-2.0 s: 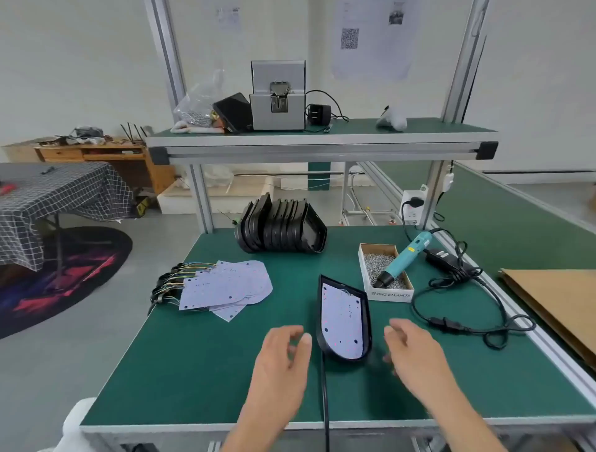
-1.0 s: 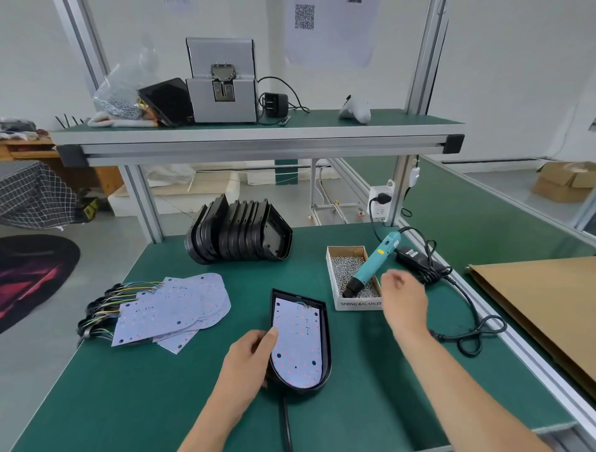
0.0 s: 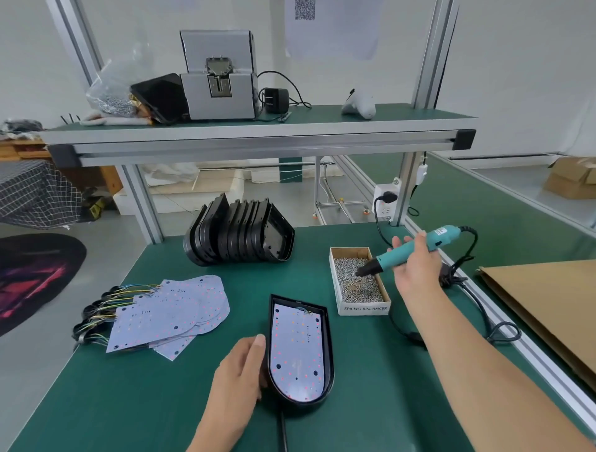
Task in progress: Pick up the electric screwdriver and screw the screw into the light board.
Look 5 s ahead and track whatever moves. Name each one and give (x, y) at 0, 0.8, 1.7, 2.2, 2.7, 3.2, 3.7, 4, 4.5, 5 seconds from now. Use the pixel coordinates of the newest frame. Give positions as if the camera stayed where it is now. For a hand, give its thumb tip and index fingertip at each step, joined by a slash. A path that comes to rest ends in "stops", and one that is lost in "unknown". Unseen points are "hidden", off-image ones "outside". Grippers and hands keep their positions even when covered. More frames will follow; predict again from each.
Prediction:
teal electric screwdriver: (410, 251) (436, 226) (435, 238) (434, 238) (433, 233) (442, 236) (455, 241) (445, 251) (445, 256) (443, 259)
small silver screw: hidden hidden hidden (358, 261) (347, 264) (332, 269) (329, 283) (326, 298) (331, 297) (322, 295)
left hand: (259, 337)/(272, 352) (351, 246)/(357, 250) (350, 261)/(354, 266) (354, 262)/(362, 272) (342, 264)/(348, 275) (328, 263)/(342, 279) (325, 286)/(338, 293) (323, 288)/(336, 309) (327, 295)/(335, 301) (319, 322)/(307, 289)
right hand: (416, 234)/(414, 235) (449, 206)/(440, 209) (446, 222)/(439, 223) (446, 221)/(438, 223) (448, 216)/(437, 213) unknown

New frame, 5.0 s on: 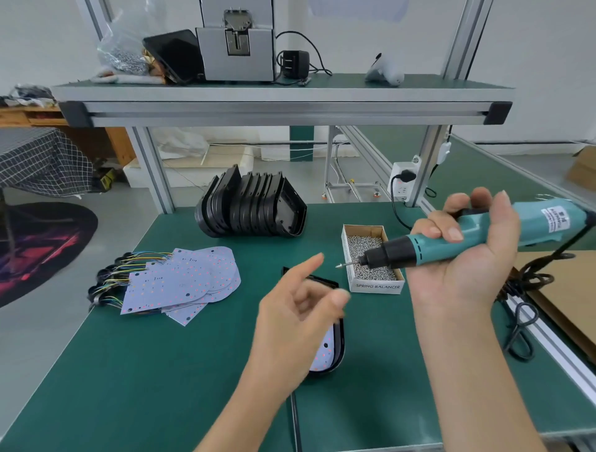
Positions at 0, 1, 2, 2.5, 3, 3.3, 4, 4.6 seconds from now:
light board in black housing: (324, 332) (304, 323) stops
teal electric screwdriver: (475, 233) (424, 251) (403, 252) (400, 254) (388, 255) (390, 256) (388, 255) (452, 247)
small silver screw: (340, 267) (330, 294) (320, 293) (318, 294) (315, 294) (315, 294) (315, 294) hidden
left hand: (338, 292)/(324, 260) (293, 313)/(289, 312) (293, 315)/(288, 311) (292, 315)/(285, 312) (290, 316)/(285, 314) (290, 316)/(284, 314) (290, 316)/(283, 316) (294, 302)/(277, 311)
right hand: (486, 194)/(474, 199) (404, 227)/(405, 233) (378, 232)/(376, 234) (376, 234)/(374, 238) (359, 239)/(360, 246) (361, 239)/(365, 248) (360, 240)/(362, 247) (452, 220)/(445, 223)

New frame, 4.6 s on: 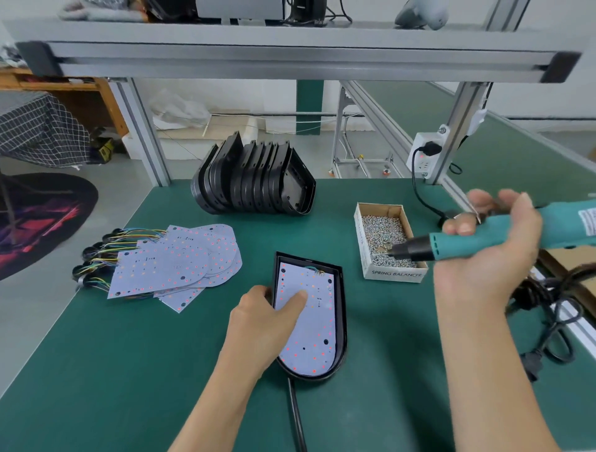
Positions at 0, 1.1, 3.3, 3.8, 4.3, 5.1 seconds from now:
teal electric screwdriver: (503, 234) (511, 269) hidden hidden (444, 249) (408, 244)
small silver screw: hidden hidden (330, 268) (328, 271) (319, 272) (301, 279)
left hand: (302, 291)/(282, 299) (373, 246)/(383, 249) (332, 273)/(333, 278) (321, 275)/(330, 280) (259, 290)/(261, 295) (287, 310)/(281, 320)
right hand: (506, 200)/(497, 203) (511, 242)/(503, 243) unknown

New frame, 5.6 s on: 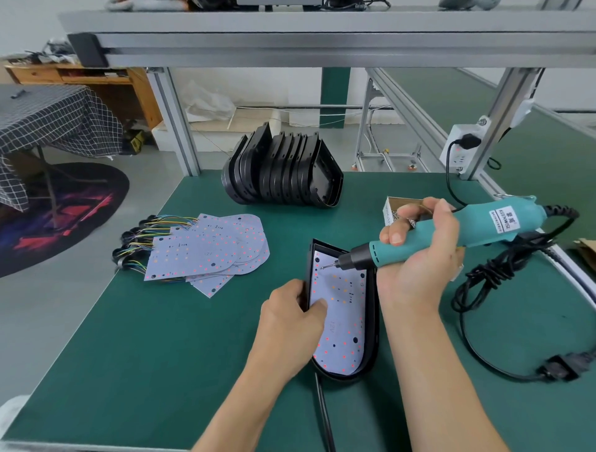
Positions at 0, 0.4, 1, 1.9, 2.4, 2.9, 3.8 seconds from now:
teal electric screwdriver: (445, 233) (443, 236) (446, 231) (438, 229) (477, 259) (510, 285) (506, 291)
left hand: (318, 300)/(303, 314) (320, 300)/(306, 314) (318, 300)/(305, 313) (317, 302)/(301, 315) (315, 300)/(303, 314) (319, 265)/(301, 263) (407, 241)/(413, 246)
right hand: (431, 205)/(423, 211) (429, 206)/(421, 212) (420, 203)/(418, 212) (408, 203)/(406, 213) unknown

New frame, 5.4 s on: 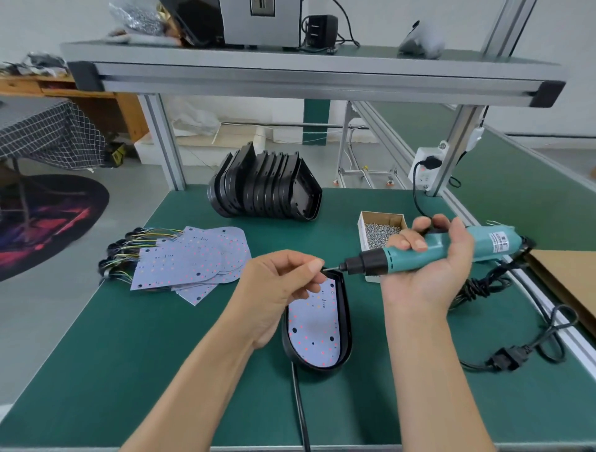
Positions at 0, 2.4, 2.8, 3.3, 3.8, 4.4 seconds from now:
light board in black housing: (317, 319) (316, 312) (305, 302) (295, 284) stops
teal electric screwdriver: (433, 251) (440, 272) (430, 274) (419, 272) (415, 271) (409, 279)
small silver screw: (324, 270) (327, 296) (317, 311) (302, 318) (300, 318) (297, 321)
left hand: (320, 264)/(322, 267) (306, 307)/(287, 321) (289, 306)/(293, 307) (278, 288)/(271, 303) (277, 286)/(274, 301) (276, 290)/(268, 308)
right hand: (446, 217)/(433, 222) (440, 242)/(430, 246) (423, 245)/(411, 252) (401, 245)/(394, 242) (393, 247)/(389, 251) (373, 256)/(369, 262)

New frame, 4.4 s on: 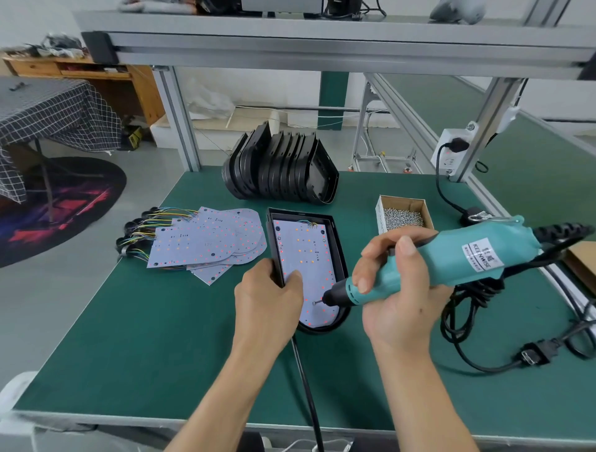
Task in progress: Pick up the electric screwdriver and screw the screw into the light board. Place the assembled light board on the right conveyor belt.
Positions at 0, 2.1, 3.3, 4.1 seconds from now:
light board in black housing: (307, 269) (298, 261) (311, 235) (297, 186)
teal electric screwdriver: (438, 263) (469, 285) (359, 345) (369, 324)
small silver screw: (315, 303) (303, 296) (313, 270) (300, 223)
left hand: (291, 272)/(283, 290) (256, 246)/(286, 247) (265, 211)/(293, 233) (244, 163)/(288, 177)
right hand: (398, 238)/(394, 243) (473, 252)/(462, 254) (350, 280)/(366, 273) (318, 432)/(305, 403)

